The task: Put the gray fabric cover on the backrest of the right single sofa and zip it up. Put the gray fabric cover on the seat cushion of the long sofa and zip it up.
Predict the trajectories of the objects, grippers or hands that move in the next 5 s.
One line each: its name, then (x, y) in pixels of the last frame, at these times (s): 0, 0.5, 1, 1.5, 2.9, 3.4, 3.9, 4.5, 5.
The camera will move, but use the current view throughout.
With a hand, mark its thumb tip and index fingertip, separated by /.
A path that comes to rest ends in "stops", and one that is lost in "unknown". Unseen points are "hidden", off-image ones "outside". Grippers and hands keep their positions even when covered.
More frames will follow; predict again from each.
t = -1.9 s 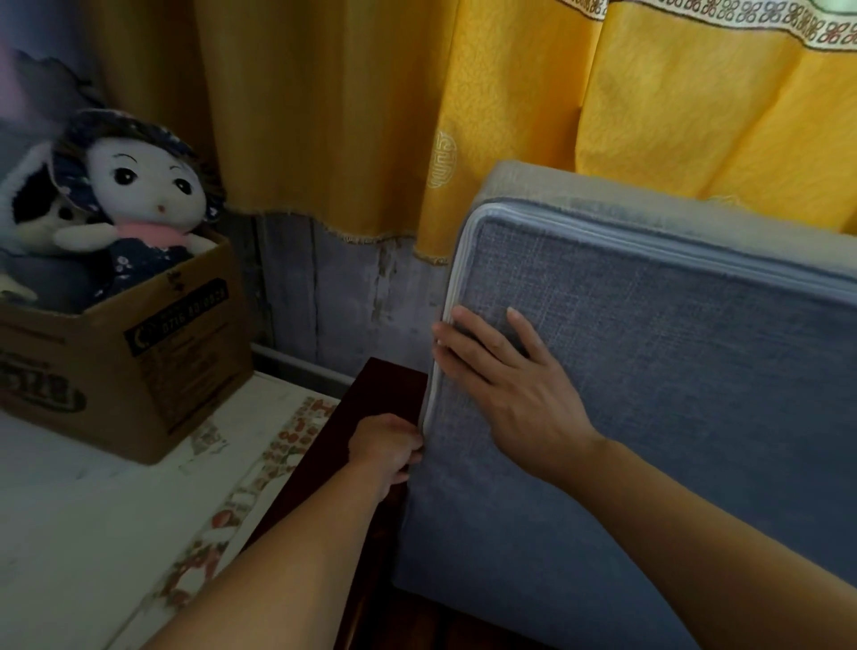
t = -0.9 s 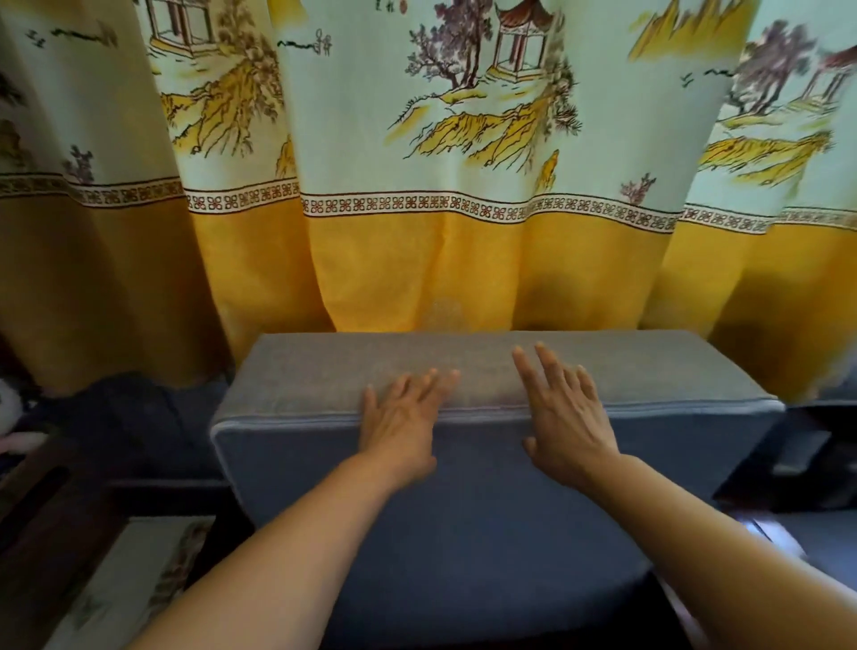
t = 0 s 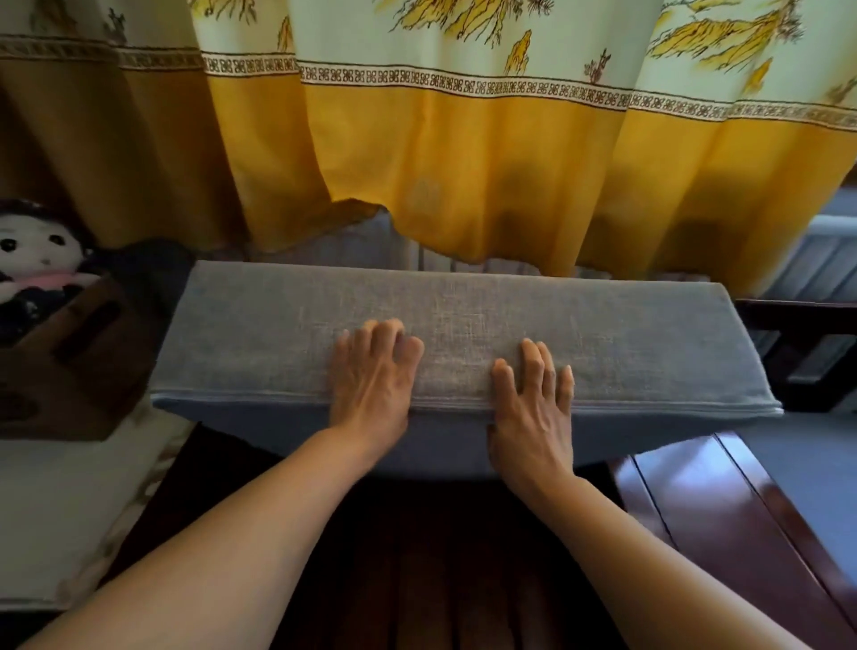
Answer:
square gray covered cushion: (458, 369) (463, 503) (460, 533) (450, 534) (443, 521) (439, 529) (432, 531) stops
left hand: (395, 399)/(410, 349) outside/(405, 584) outside/(408, 645) outside outside outside outside outside unknown
right hand: (493, 435)/(496, 368) outside/(493, 569) outside outside outside outside outside outside unknown

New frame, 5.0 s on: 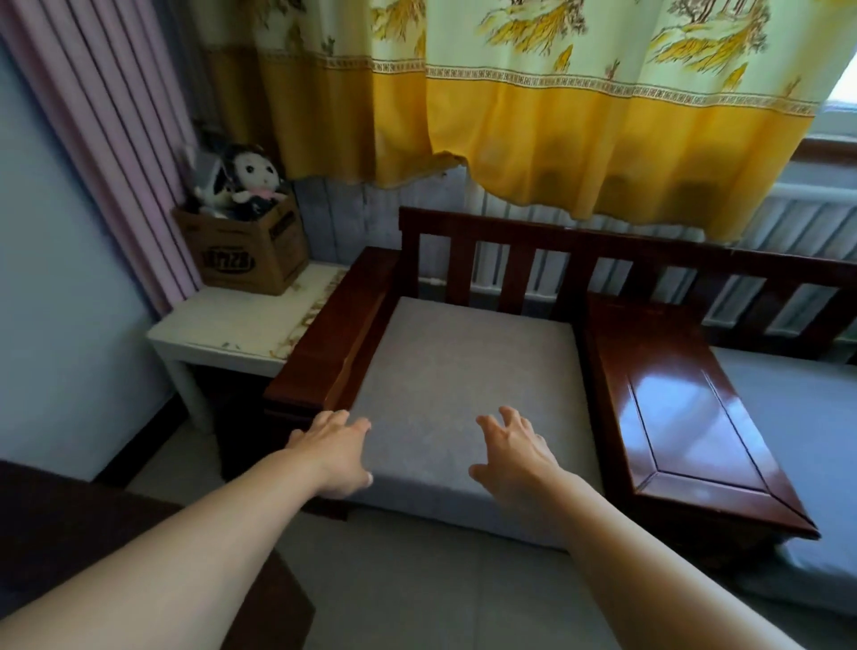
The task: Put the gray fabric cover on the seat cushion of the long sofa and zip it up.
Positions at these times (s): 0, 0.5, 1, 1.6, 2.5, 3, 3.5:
left hand: (375, 470)/(370, 412) (149, 589)/(153, 503) outside outside outside outside outside
right hand: (467, 461)/(478, 412) (331, 530)/(351, 452) outside outside outside outside outside

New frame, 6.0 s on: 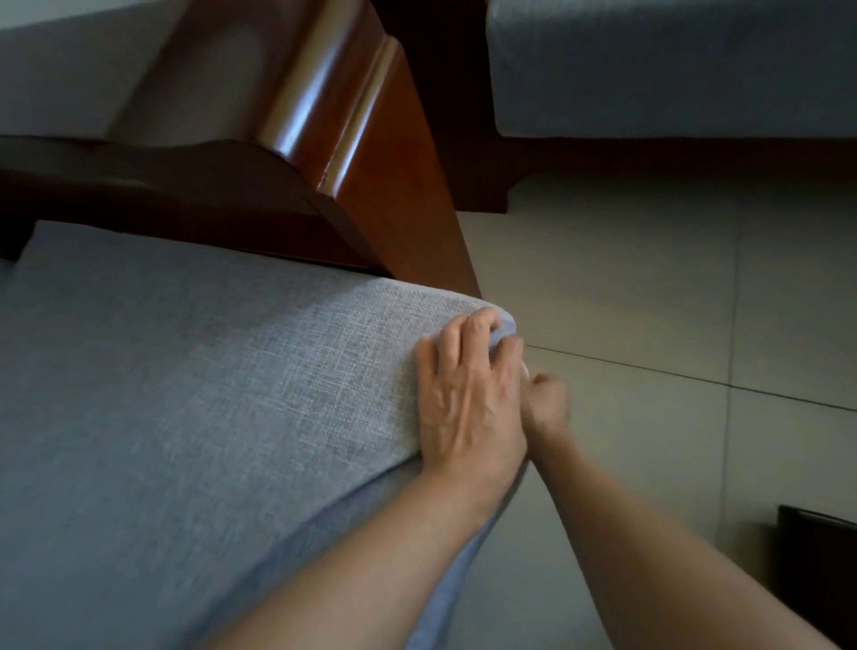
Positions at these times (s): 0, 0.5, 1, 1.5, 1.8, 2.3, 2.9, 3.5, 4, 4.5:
long gray fabric cover: (214, 429) (206, 507) (185, 558) (197, 565) outside outside outside outside outside outside
left hand: (507, 385)/(513, 355) (483, 504)/(493, 421) (469, 545)/(487, 460) (474, 617)/(476, 548) outside outside outside outside outside outside
right hand: (516, 360)/(514, 398) (520, 449)/(510, 484) (533, 518)/(503, 553) (475, 558)/(459, 591) outside outside outside outside outside outside

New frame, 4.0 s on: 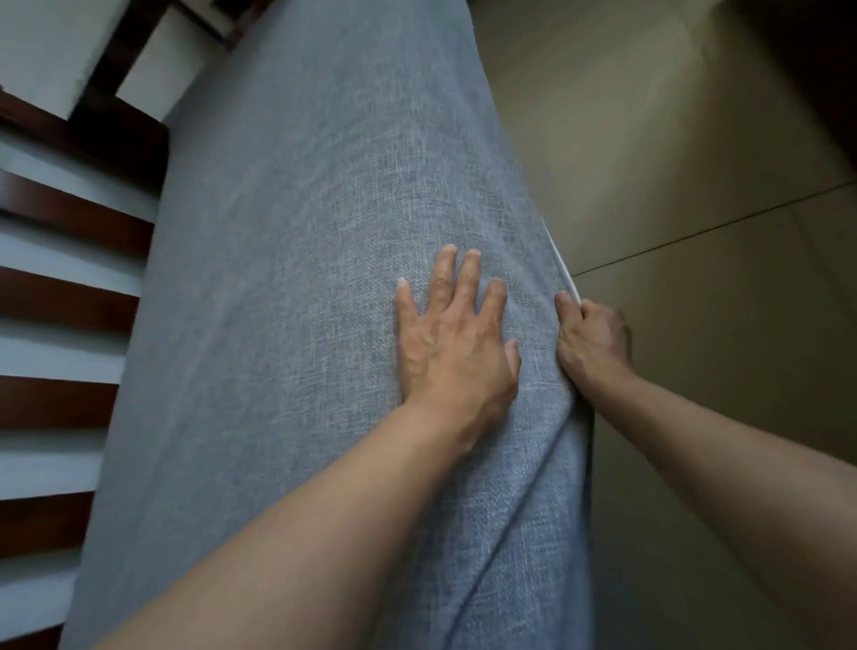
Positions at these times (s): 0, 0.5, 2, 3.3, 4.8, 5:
long gray fabric cover: (328, 342) (302, 401) outside outside hidden hidden
left hand: (518, 325)/(497, 261) (512, 372)/(501, 333) outside unknown
right hand: (563, 285)/(555, 315) (558, 349)/(541, 380) outside outside outside outside

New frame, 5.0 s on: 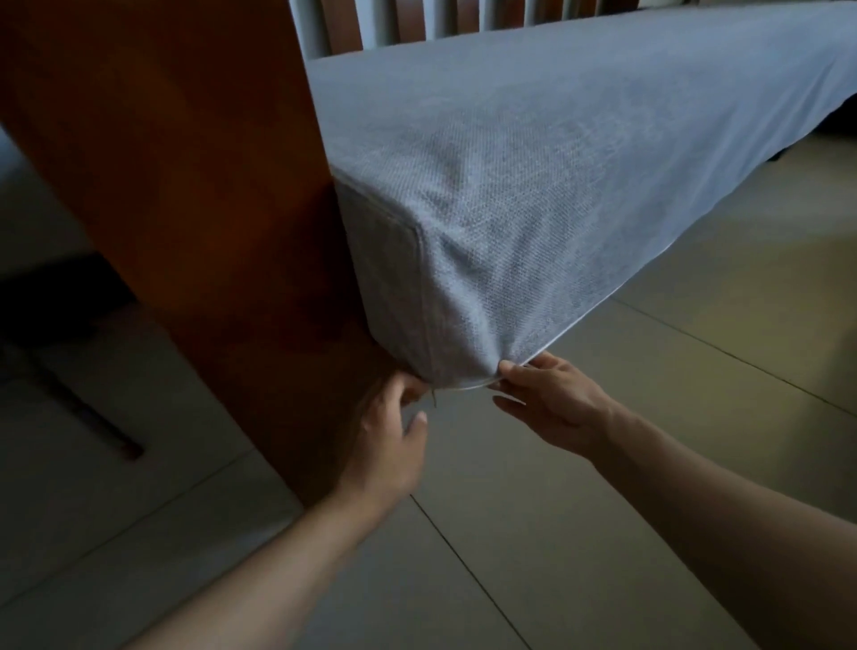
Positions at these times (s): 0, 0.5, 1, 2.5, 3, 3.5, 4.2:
long gray fabric cover: (562, 147) (546, 149) (543, 169) (563, 157) (565, 154) (574, 149) (574, 141)
left hand: (419, 407)/(424, 386) (419, 361)/(440, 355) (426, 390)/(426, 381) (428, 385)/(428, 385) (490, 348)/(484, 350) (550, 361)/(558, 356) (560, 307)/(560, 290)
right hand: (493, 368)/(489, 354) (467, 374)/(460, 367) (460, 390)/(459, 381) (532, 360)/(529, 352) (539, 348)/(543, 343) (593, 314)/(580, 303) (584, 284)/(581, 293)

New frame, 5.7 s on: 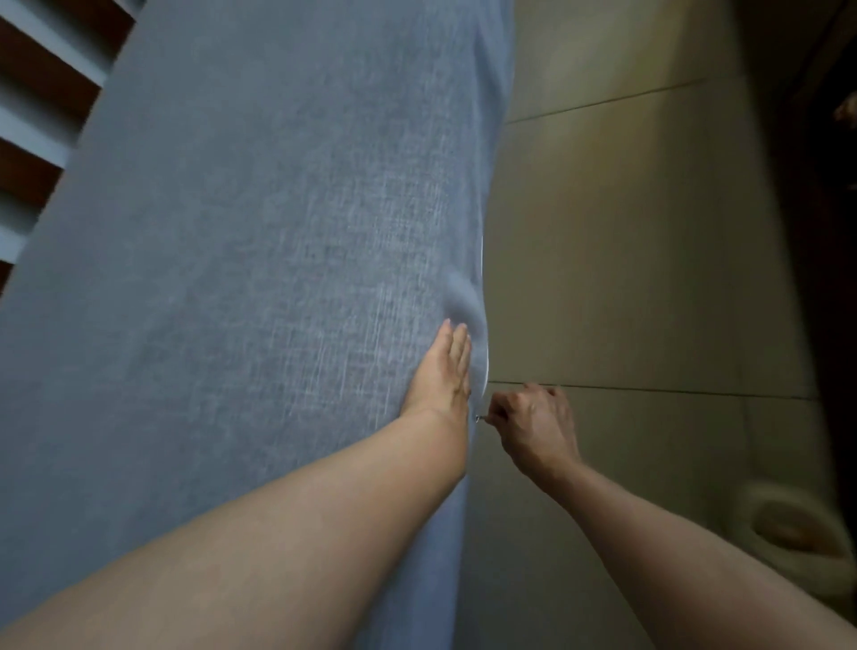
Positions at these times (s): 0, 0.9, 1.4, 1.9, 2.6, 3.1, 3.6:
long gray fabric cover: (268, 281) (348, 4) outside outside outside outside outside
left hand: (458, 428)/(475, 353) (491, 145)/(500, 93) (502, 44)/(506, 10) outside outside (507, 18)/(502, 32) (502, 24)/(497, 38)
right hand: (489, 404)/(498, 417) (515, 144)/(517, 153) (516, 82)/(524, 93) (514, 7)/(524, 14) (521, 67)/(523, 42) (512, 84)/(519, 84) (521, 81)/(508, 75)

